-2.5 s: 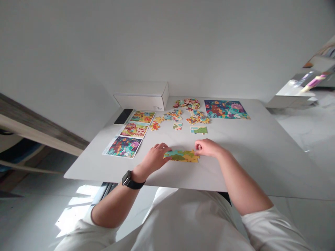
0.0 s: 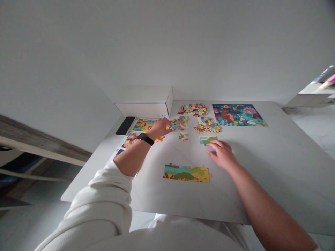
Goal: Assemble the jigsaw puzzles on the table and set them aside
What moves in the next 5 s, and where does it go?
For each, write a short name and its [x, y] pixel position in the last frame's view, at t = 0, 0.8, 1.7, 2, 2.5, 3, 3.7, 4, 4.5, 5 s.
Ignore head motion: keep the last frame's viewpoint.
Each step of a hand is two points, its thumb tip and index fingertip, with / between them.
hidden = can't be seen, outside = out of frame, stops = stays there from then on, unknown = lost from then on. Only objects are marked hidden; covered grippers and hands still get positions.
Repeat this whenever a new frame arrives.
orange and blue puzzle piece: hidden hidden [169, 125] [170, 126] [171, 134] [172, 140] [167, 145] stops
left hand: [171, 130]/[171, 126] [171, 125]/[167, 121] [167, 124]/[164, 123] [169, 129]/[165, 126] [170, 135]/[166, 132] [170, 142]/[166, 140] [157, 140]/[156, 137] [157, 141]/[158, 139] [157, 141]/[155, 129] [161, 136]/[161, 128]

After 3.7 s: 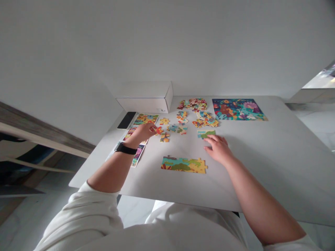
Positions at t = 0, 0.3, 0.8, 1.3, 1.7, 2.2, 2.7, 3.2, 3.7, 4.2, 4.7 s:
left hand: [156, 134]/[156, 131] [156, 135]/[158, 133] [156, 135]/[155, 123] [160, 130]/[160, 123] [176, 129]/[179, 125] [176, 126]/[176, 127] [176, 121]/[177, 117] [177, 121]/[172, 113] [178, 124]/[177, 119] [187, 122]/[189, 117] [195, 125]/[196, 123]

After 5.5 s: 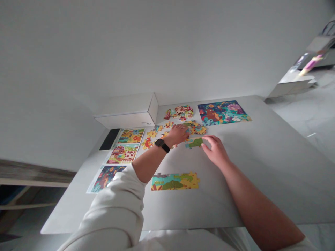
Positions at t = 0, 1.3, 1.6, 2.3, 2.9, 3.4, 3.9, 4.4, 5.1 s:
red and yellow leaf puzzle piece: hidden [198, 130] [198, 131] [203, 130] [204, 131] [207, 133] [207, 128] [186, 149] [190, 158]
orange corner puzzle piece: hidden hidden hidden [193, 128] [179, 142] [176, 152] stops
yellow multicolored puzzle piece: hidden [204, 129] [205, 129] [208, 129] [211, 128] [211, 129] stops
left hand: [188, 134]/[189, 129] [192, 134]/[194, 133] [193, 136]/[194, 136] [188, 131]/[192, 124] [176, 142]/[173, 134] [169, 146]/[171, 139] [177, 148]/[180, 145] [184, 151]/[188, 148] [188, 153]/[189, 156]
right hand: [204, 144]/[201, 139] [206, 132]/[204, 128] [209, 134]/[205, 132] [208, 132]/[206, 128] [206, 134]/[204, 130] [205, 136]/[205, 131] [209, 122]/[207, 126] [189, 149]/[182, 144] [192, 151]/[192, 144]

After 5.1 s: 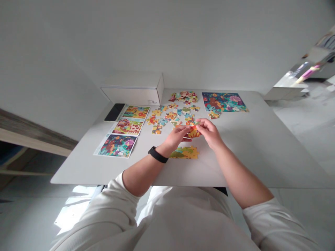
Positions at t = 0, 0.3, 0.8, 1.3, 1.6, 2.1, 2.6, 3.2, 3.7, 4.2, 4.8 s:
red and yellow leaf puzzle piece: [193, 132] [194, 132] [199, 136] [206, 155] [204, 153] [202, 153] [199, 152] [196, 150] stops
orange corner puzzle piece: [180, 129] [180, 129] [180, 129] [180, 129] [180, 129] [180, 129] [180, 129] [180, 129] [180, 128] [184, 124] [195, 126]
left hand: [192, 126]/[191, 132] [193, 127]/[189, 130] [195, 132]/[194, 134] [193, 149]/[195, 145] [192, 153]/[196, 147] [194, 155]/[199, 151] [193, 156]/[193, 148] [190, 155]/[189, 145] [174, 120]/[172, 116] [182, 122]/[175, 119] [187, 125]/[184, 121]
right hand: [196, 125]/[195, 122] [195, 126]/[196, 124] [197, 133]/[198, 130] [201, 152]/[203, 148] [200, 150]/[201, 147] [203, 149]/[202, 143] [201, 153]/[198, 147] [186, 129]/[185, 127] [182, 133]/[183, 127] [185, 126]/[189, 122] [193, 127]/[194, 122]

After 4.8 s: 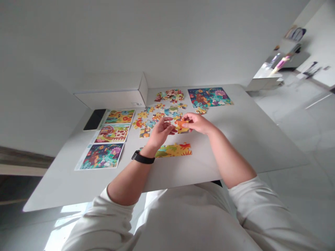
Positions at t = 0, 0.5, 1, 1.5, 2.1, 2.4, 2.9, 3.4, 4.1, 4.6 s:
orange corner puzzle piece: [182, 125] [197, 142] [199, 148] stops
left hand: [175, 126]/[172, 121] [183, 143]/[184, 143] [183, 149]/[185, 148] [184, 152]/[189, 151] [183, 153]/[188, 150] [184, 153]/[189, 149] [185, 152]/[189, 148] [182, 145]/[186, 137] stops
right hand: [181, 126]/[182, 122] [194, 142]/[196, 138] [193, 148]/[195, 142] [195, 147]/[194, 141] [199, 143]/[199, 139] [198, 144]/[199, 140] [199, 130]/[198, 129] [187, 134]/[183, 125] [188, 129]/[186, 123] [183, 118]/[181, 112]

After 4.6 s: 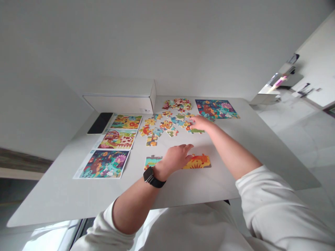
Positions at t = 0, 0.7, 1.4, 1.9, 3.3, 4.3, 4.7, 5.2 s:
yellow patterned edge puzzle piece: [189, 125] [203, 128] [198, 139] [206, 146] [205, 148] stops
left hand: [190, 155]/[192, 147] [195, 143]/[189, 143] [196, 142]/[189, 145] [196, 157]/[198, 152] [198, 163]/[203, 160] [198, 163]/[203, 161] [199, 159]/[200, 157] [194, 151]/[195, 150]
right hand: [190, 128]/[188, 122] [207, 128]/[210, 126] [199, 138]/[201, 136] [205, 145]/[207, 141] [204, 136]/[202, 131] [203, 132]/[199, 129] [205, 133]/[201, 134] [200, 139]/[197, 140]

